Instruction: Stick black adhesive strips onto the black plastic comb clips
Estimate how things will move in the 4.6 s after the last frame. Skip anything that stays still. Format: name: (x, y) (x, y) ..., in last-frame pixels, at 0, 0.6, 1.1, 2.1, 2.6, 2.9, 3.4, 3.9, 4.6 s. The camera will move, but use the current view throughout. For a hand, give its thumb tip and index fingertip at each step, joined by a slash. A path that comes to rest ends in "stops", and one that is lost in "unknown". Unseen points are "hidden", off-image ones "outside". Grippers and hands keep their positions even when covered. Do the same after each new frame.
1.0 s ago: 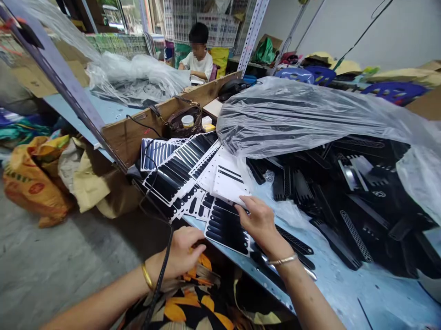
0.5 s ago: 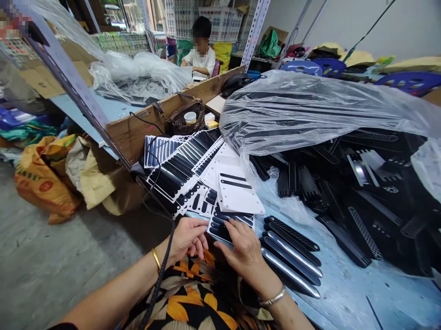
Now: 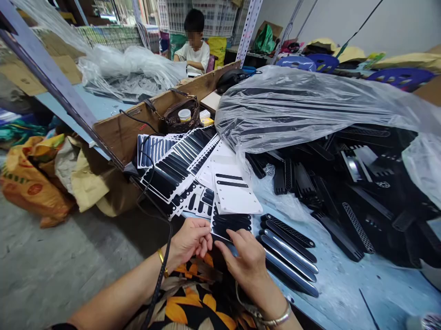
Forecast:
sheet of black adhesive strips: (230, 225) (217, 214) (213, 210) (210, 211) (202, 206) stops
glossy black adhesive strip: hidden (220, 229) (218, 228) (253, 239) (280, 257) (317, 272) (318, 260) (345, 255) (313, 249)
left hand: (216, 228)/(210, 236) (212, 218)/(205, 230) (219, 217)/(211, 230) (197, 210)/(189, 217) (249, 226)/(246, 243) (291, 258)/(278, 244) (307, 255)/(296, 243) (282, 227)/(281, 229) (263, 219)/(266, 219)
right hand: (220, 238)/(223, 232) (213, 226)/(208, 228) (212, 218)/(215, 232) (265, 235)/(262, 243) unknown

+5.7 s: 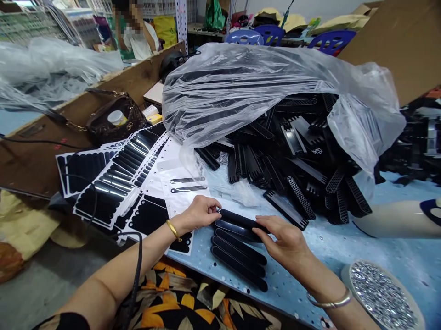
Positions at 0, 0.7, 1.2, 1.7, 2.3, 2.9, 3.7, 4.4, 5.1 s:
left hand: (219, 215)/(223, 212) (219, 215)/(222, 214) (220, 206)/(220, 213) (219, 216)/(225, 212) (220, 216)/(225, 212) (220, 216)/(224, 210) (219, 216)/(222, 212) (223, 210)/(221, 214) (224, 210)/(221, 214)

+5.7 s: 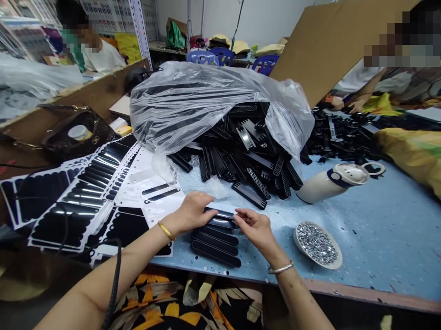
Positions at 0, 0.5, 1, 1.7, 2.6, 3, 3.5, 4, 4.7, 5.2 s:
black plastic comb clip: (220, 216) (221, 218) (216, 218) (217, 222) (220, 222) (224, 221) (222, 203) (222, 203) (222, 203) (221, 207)
bunch of black comb clips: (216, 238) (216, 238) (216, 238) (216, 238) (213, 241) (223, 231) (218, 234) (214, 229) stops
black plastic comb clip: hidden hidden hidden hidden hidden hidden (222, 247) (213, 245) stops
left hand: (215, 211)/(213, 205) (220, 210)/(215, 213) (208, 209)/(203, 213) (193, 261)/(202, 206) (197, 258)/(207, 209) (213, 230)/(208, 214) (206, 217)/(198, 232) (201, 223)/(192, 228) (207, 203)/(208, 199) (203, 207)/(206, 203)
right hand: (232, 214)/(231, 213) (230, 208)/(233, 222) (226, 212)/(229, 224) (233, 265)/(242, 225) (228, 258)/(239, 221) (244, 236)/(238, 229) (236, 208)/(240, 241) (236, 243)/(238, 234) (235, 210)/(235, 201) (234, 214)/(233, 208)

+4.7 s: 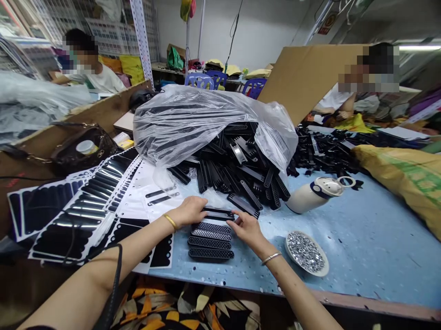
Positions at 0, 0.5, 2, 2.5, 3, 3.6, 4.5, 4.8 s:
white backing sheet with few strips: (163, 203) (163, 203) (153, 210) (138, 235) (137, 247) (145, 270) (135, 192) (140, 196)
black adhesive strip: (163, 199) (163, 199) (154, 206) (140, 226) (142, 239) (154, 246) (206, 252) (192, 286)
left hand: (204, 213)/(205, 210) (201, 217)/(203, 213) (144, 233)/(153, 232) (102, 278)/(103, 262) (112, 257)/(124, 254) (128, 263)/(134, 258) (109, 199)/(114, 195) (116, 202)/(116, 198)
right hand: (231, 220)/(230, 212) (229, 224)/(229, 218) (208, 253)/(206, 248) (143, 261)/(140, 258) (145, 274)/(124, 280) (137, 261)/(141, 254) (211, 270)/(208, 253) (206, 306)/(203, 293)

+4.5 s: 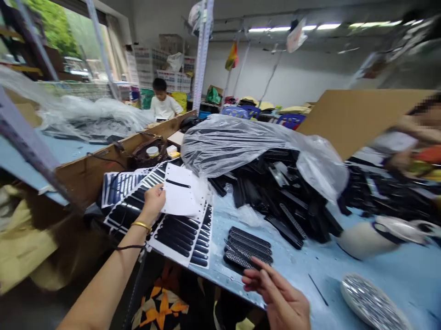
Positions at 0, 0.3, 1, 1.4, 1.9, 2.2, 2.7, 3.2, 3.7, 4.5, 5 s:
black plastic comb clip: (243, 263) (243, 263) (243, 263) (243, 263) (243, 263) (242, 264) (238, 269) stops
black adhesive strip: (247, 258) (234, 284) (242, 269) (240, 271) (276, 286) (262, 271) (256, 277) (240, 268) stops
left hand: (163, 191)/(166, 189) (171, 194)/(169, 191) (231, 257)/(218, 265) (233, 259)/(221, 269) (224, 261)/(220, 255) (224, 261)/(219, 260) (223, 261)/(219, 259) (223, 264)/(226, 259) (223, 263)/(226, 259) (220, 257)/(227, 258) (225, 252)/(223, 262)
right hand: (258, 270)/(250, 258) (256, 300)/(247, 294) (273, 288)/(266, 275) (259, 291)/(249, 272) (282, 294)/(275, 285) (270, 280)/(266, 276) (265, 280)/(261, 279) (257, 275)/(250, 271) (253, 274)/(246, 269) stops

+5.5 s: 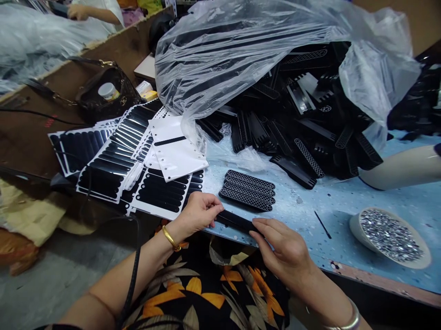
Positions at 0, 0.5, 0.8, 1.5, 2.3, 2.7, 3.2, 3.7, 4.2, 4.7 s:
black plastic comb clip: (237, 224) (238, 223) (239, 225) (238, 224) (246, 228) (242, 226) (246, 227) (243, 229) (251, 232) (252, 228)
black adhesive strip: (238, 221) (239, 220) (240, 222) (239, 222) (245, 224) (243, 223) (247, 224) (243, 226) (252, 229) (253, 226)
left hand: (222, 207)/(222, 213) (224, 210)/(224, 210) (224, 210)/(224, 215) (225, 210)/(223, 216) (226, 211)/(223, 216) (226, 212)/(223, 217) (225, 214)/(224, 221) (225, 216)/(224, 226) (232, 224)/(238, 222) (202, 204)/(207, 191)
right hand: (257, 228)/(246, 225) (257, 227)/(248, 224) (256, 228)/(250, 224) (257, 232)/(250, 224) (314, 241)/(308, 238) (266, 226)/(271, 241) (275, 225)/(273, 227) (266, 222)/(262, 218) (282, 228)/(280, 220) (278, 232)/(273, 227)

